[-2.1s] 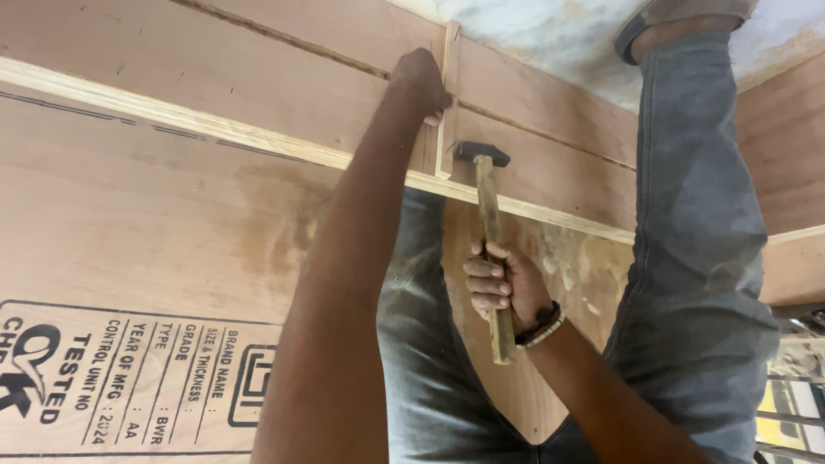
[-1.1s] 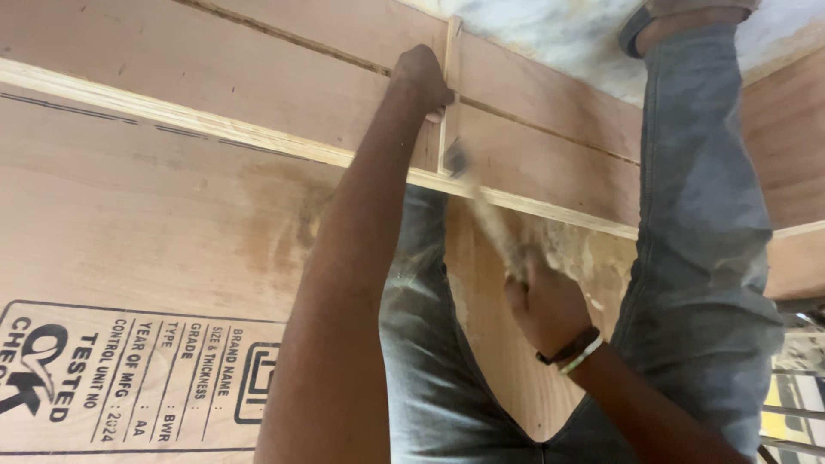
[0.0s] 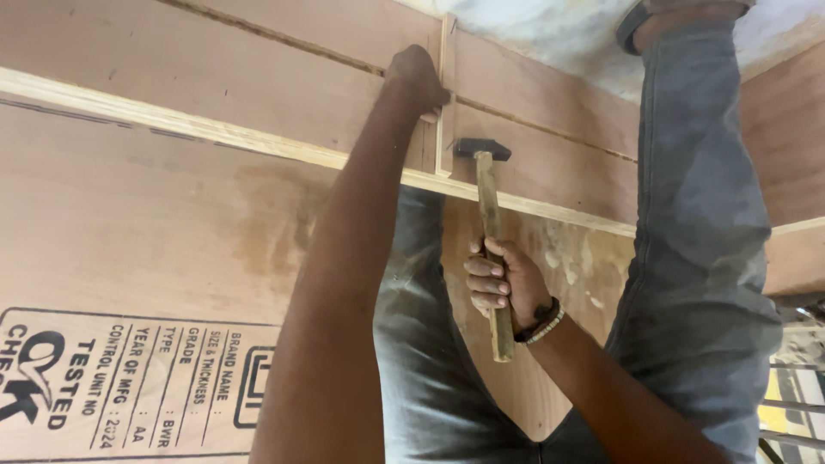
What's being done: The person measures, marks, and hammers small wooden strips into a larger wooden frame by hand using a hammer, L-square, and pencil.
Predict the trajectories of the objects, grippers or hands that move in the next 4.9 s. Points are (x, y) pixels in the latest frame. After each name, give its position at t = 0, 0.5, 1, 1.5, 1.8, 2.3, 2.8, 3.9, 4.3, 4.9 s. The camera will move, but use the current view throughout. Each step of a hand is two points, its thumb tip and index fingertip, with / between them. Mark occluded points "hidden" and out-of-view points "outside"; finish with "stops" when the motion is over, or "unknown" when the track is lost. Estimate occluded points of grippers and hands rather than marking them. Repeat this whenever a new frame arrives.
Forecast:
hammer with wooden handle: (490, 229) (491, 227) (523, 204) (506, 212) (608, 161) (555, 178) (517, 199) (628, 129) (638, 141) (634, 131)
right hand: (493, 241)/(482, 253) (496, 235)/(485, 246) (508, 239)/(510, 248) (514, 238)/(513, 242) (584, 210)/(562, 215) (525, 223)/(527, 227) (527, 232)/(521, 230) (563, 208)/(540, 210) (567, 218)/(548, 218) (592, 196)/(564, 209)

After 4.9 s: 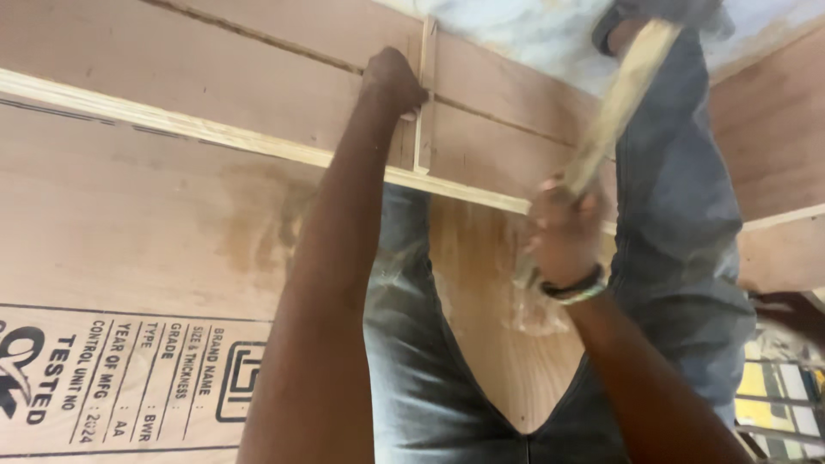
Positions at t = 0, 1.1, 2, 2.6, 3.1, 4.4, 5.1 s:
hammer with wooden handle: (603, 131) (520, 182) (485, 210) (591, 140) (522, 182) (494, 224) (533, 161)
left hand: (427, 95)/(415, 101) (426, 98)/(414, 102) (432, 172)/(405, 158) (423, 184)/(381, 139) (423, 183)/(372, 114) (425, 190)/(391, 149) (429, 180)/(374, 170)
right hand: (565, 194)/(538, 207) (576, 188)/(543, 200) (493, 239)/(486, 239) (551, 181)/(537, 181) (521, 199)/(514, 214) (502, 219)/(486, 234) (530, 199)/(516, 204)

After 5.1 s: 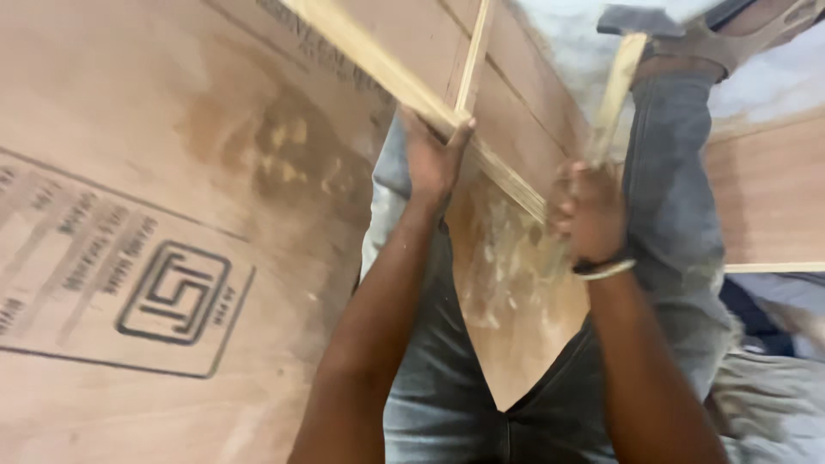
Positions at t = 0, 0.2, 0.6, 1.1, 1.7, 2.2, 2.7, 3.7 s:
hammer with wooden handle: (605, 129) (523, 162) (517, 172) (516, 175) (668, 45) (618, 2) stops
short narrow plywood strip: (476, 52) (476, 52) (476, 52) (476, 52) (476, 52) (478, 37) (488, 32) (690, 15)
left hand: (474, 120)/(414, 89) (460, 120)/(418, 93) (451, 121)/(423, 99) (461, 120)/(441, 103) (410, 31)/(354, 58) (396, 30)/(359, 50) (407, 33)/(379, 41) (399, 40)/(362, 54)
right hand: (579, 167)/(560, 169) (523, 186)/(519, 202) (518, 193)/(514, 209) (521, 194)/(512, 207) (622, 103)/(651, 79) (466, 27)/(481, 72) (482, 35)/(491, 66) outside

